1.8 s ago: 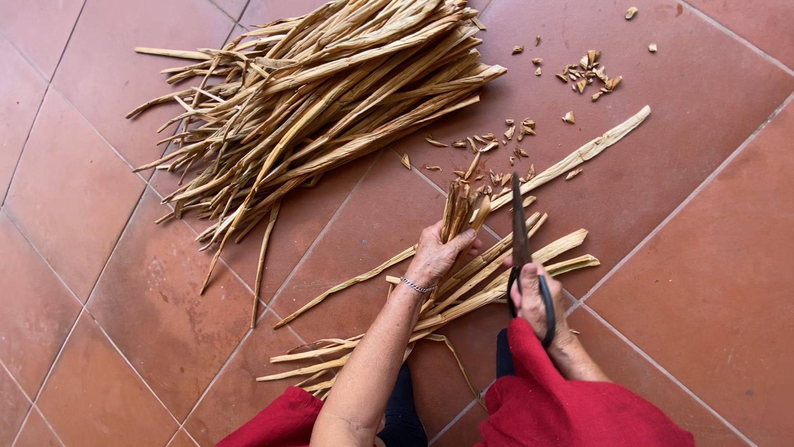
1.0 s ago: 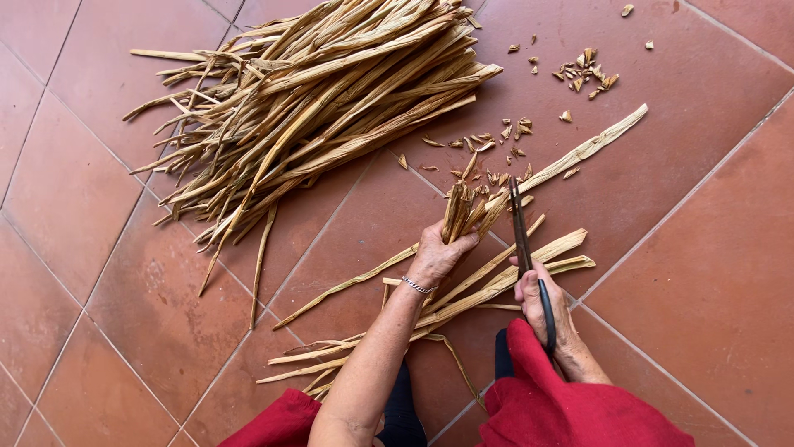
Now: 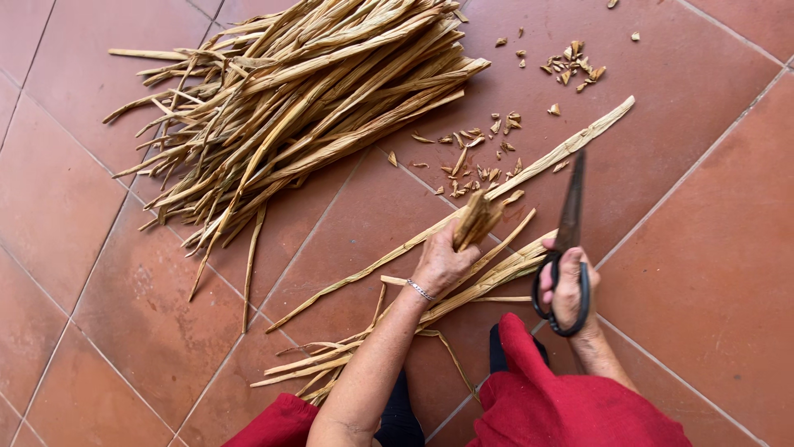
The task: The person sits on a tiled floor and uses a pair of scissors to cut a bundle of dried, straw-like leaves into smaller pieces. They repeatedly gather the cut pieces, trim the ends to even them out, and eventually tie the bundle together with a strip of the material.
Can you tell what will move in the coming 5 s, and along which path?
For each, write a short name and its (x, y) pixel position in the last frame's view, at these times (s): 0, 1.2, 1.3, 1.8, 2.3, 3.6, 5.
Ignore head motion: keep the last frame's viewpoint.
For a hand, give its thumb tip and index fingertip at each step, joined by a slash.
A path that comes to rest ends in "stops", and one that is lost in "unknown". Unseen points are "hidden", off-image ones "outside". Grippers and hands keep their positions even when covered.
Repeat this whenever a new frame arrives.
black-handled scissors: (567, 242) (517, 264) (520, 265) (626, 244) (620, 241) (555, 225) (555, 225)
small bunch of dried leaves: (466, 236) (462, 231) (464, 232) (415, 308) (426, 293) (424, 267) (325, 199)
few loose dried stalks: (457, 298) (457, 298) (457, 298) (416, 316) (415, 311) (437, 296) hidden
thin bent dried stalk: (496, 299) (496, 299) (496, 299) (496, 299) (496, 299) (496, 299) (352, 269)
left hand: (478, 249)/(474, 226) (480, 245)/(482, 235) (481, 246)/(482, 237) (518, 284)/(503, 263) (500, 276)/(499, 259) (458, 245)/(460, 235) (370, 187)/(359, 178)
right hand: (576, 252)/(546, 246) (520, 273)/(507, 269) (526, 270)/(508, 268) (652, 251)/(604, 241) (629, 246)/(602, 240) (512, 229)/(501, 222) (514, 269)/(522, 258)

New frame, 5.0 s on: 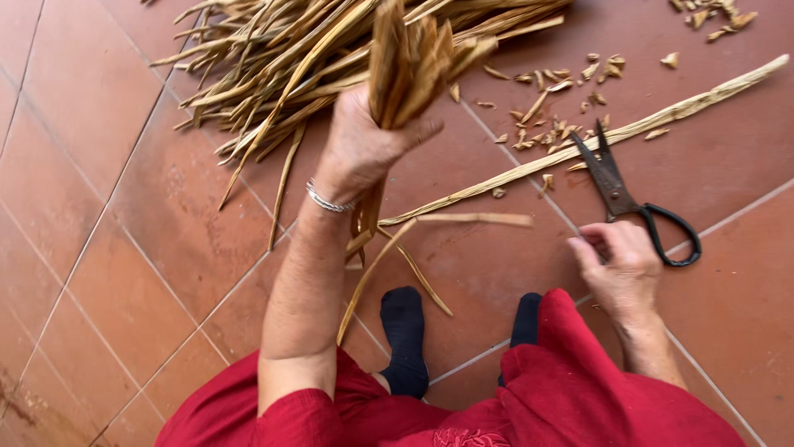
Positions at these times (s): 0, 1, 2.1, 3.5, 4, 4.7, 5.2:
black-handled scissors: (624, 202) (624, 202) (624, 202) (606, 200) (646, 178) stops
small bunch of dried leaves: (385, 130) (74, 155) (383, 214) (403, 201) (355, 176) (323, 157) (86, 122)
long pale dried stalk: (571, 151) (571, 151) (571, 151) (534, 158) (439, 150) (392, 121) (396, 88)
thin bent dried stalk: (416, 220) (530, 174) (467, 210) hidden hidden hidden hidden
left hand: (438, 124)/(426, 112) (202, 70)/(198, 52) (417, 159)/(422, 154) (482, 194)/(480, 174) (410, 164)/(409, 149) (363, 152)/(371, 144) (166, 87)/(156, 78)
right hand: (570, 243)/(583, 233) (621, 180)/(625, 173) (469, 219)/(466, 215) (618, 242)/(645, 219) (646, 224)/(660, 223) (491, 126)/(478, 122) (452, 51)/(444, 54)

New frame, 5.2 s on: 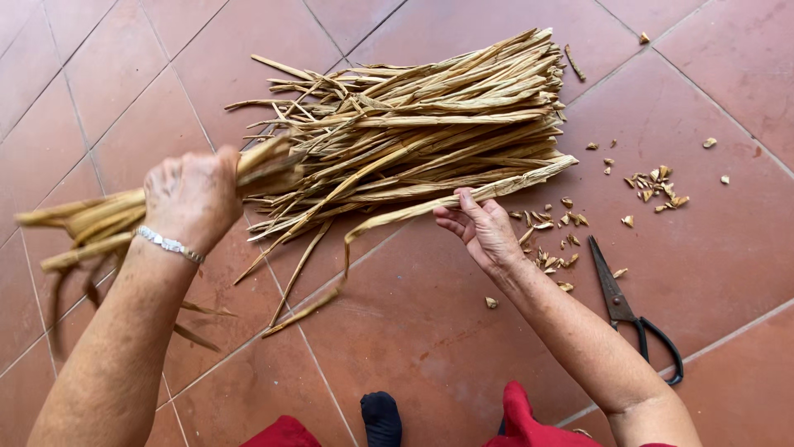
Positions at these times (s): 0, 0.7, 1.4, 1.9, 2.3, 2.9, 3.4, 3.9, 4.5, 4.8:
small bunch of dried leaves: (155, 205) (413, 177) hidden hidden hidden hidden hidden hidden hidden hidden
large bundle of dried leaves: (409, 137) (409, 137) (404, 129) (409, 232) (412, 282) (425, 312) (403, 323) (418, 344) (432, 334) (401, 283)
left hand: (229, 186)/(224, 177) (521, 196)/(509, 125) (431, 63)/(416, 64) (404, 175)/(421, 193) (434, 237)/(437, 243) (397, 242)/(417, 258) (406, 240)/(419, 250) (421, 251)/(422, 251) (418, 239)/(412, 235) (409, 233)/(401, 229)
right hand: (467, 194)/(460, 193) (452, 189)/(447, 197) (428, 190)/(427, 203) (435, 271)/(432, 264) (451, 339)/(445, 328) (445, 342)/(447, 313) (407, 383)/(420, 323) (453, 425)/(451, 388) (487, 379)/(487, 357) (448, 311)/(456, 291)

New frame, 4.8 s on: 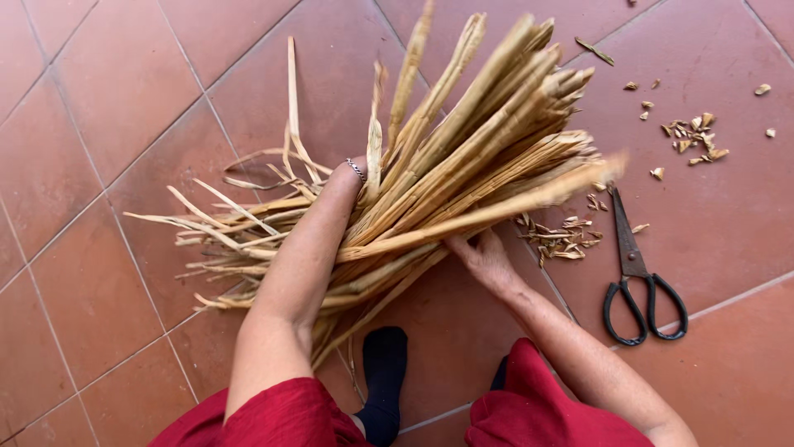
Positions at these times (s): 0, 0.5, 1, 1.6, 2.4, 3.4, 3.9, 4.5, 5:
large bundle of dried leaves: (403, 211) (399, 207) (380, 226) (380, 226) (405, 231) (388, 201) (404, 247) (689, 335) (763, 344)
twisted dried leaf strip: hidden (394, 161) (383, 149) (657, 240) (720, 287) stops
left hand: (408, 160)/(399, 157) (379, 131)/(387, 135) (378, 147)/(377, 145) (619, 202)/(610, 179) (381, 310)/(380, 291) (397, 152)/(402, 159) (404, 243)/(426, 207) (648, 290)/(682, 191) (744, 311)/(746, 221)
right hand: (450, 237)/(457, 218) (470, 249)/(471, 262) (484, 262)/(479, 287) (687, 322)/(683, 309) (550, 326)/(542, 317) (444, 269)/(453, 246) (417, 271)/(426, 233) (628, 301)/(636, 258) (721, 351)/(741, 310)

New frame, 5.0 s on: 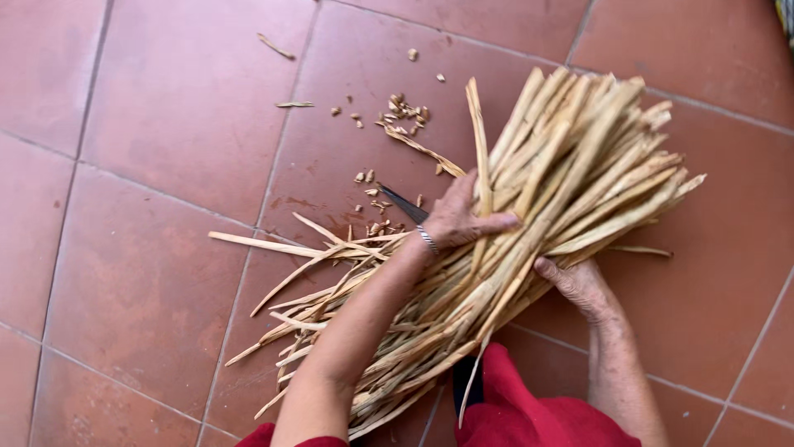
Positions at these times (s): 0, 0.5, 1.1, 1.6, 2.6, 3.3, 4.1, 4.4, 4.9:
large bundle of dried leaves: (490, 248) (461, 271) (461, 271) (461, 271) outside (180, 340) (193, 348) (200, 345) (194, 349)
twisted dried leaf strip: (453, 169) (431, 192) (435, 200) (458, 216) (16, 253) (217, 289) (222, 297) (234, 296) (223, 307)
left hand: (517, 228)/(489, 167) (438, 185)/(426, 206) (428, 187)/(421, 179) (469, 213)/(474, 211) outside (239, 279)/(235, 272) (224, 299)/(206, 291) (233, 304)/(215, 300) (229, 308)/(227, 316)
right hand: (535, 264)/(543, 225) (540, 341)/(564, 306) (555, 316)/(559, 300) (521, 301)/(518, 302) (7, 267)/(2, 258) (209, 303)/(198, 301) (232, 302)/(233, 289) (245, 288)/(253, 283) (229, 308)/(239, 302)

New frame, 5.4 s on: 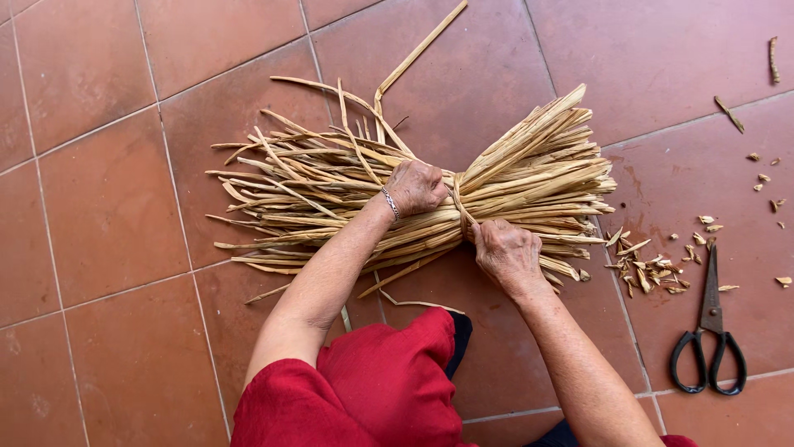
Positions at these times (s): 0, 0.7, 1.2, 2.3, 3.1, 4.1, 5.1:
black-handled scissors: (711, 317) (711, 317) (711, 317) (711, 317) (711, 317) (684, 332) (753, 260)
large bundle of dried leaves: (416, 205) (416, 205) (422, 200) (441, 200) (434, 198) (412, 205) hidden
twisted dried leaf strip: (458, 199) (460, 204) (463, 189) (464, 193) (468, 198) (442, 215) hidden
left hand: (440, 185)/(432, 187) (452, 208)/(458, 192) (452, 206)/(450, 185) (457, 194)/(458, 190) (456, 198)/(454, 186) (452, 256)/(447, 165) unknown
right hand: (474, 226)/(490, 239) (464, 215)/(474, 214) (461, 194)/(475, 183) (469, 200)/(472, 203) (493, 202)/(491, 189) (678, 368)/(701, 358) (698, 282)/(712, 279)

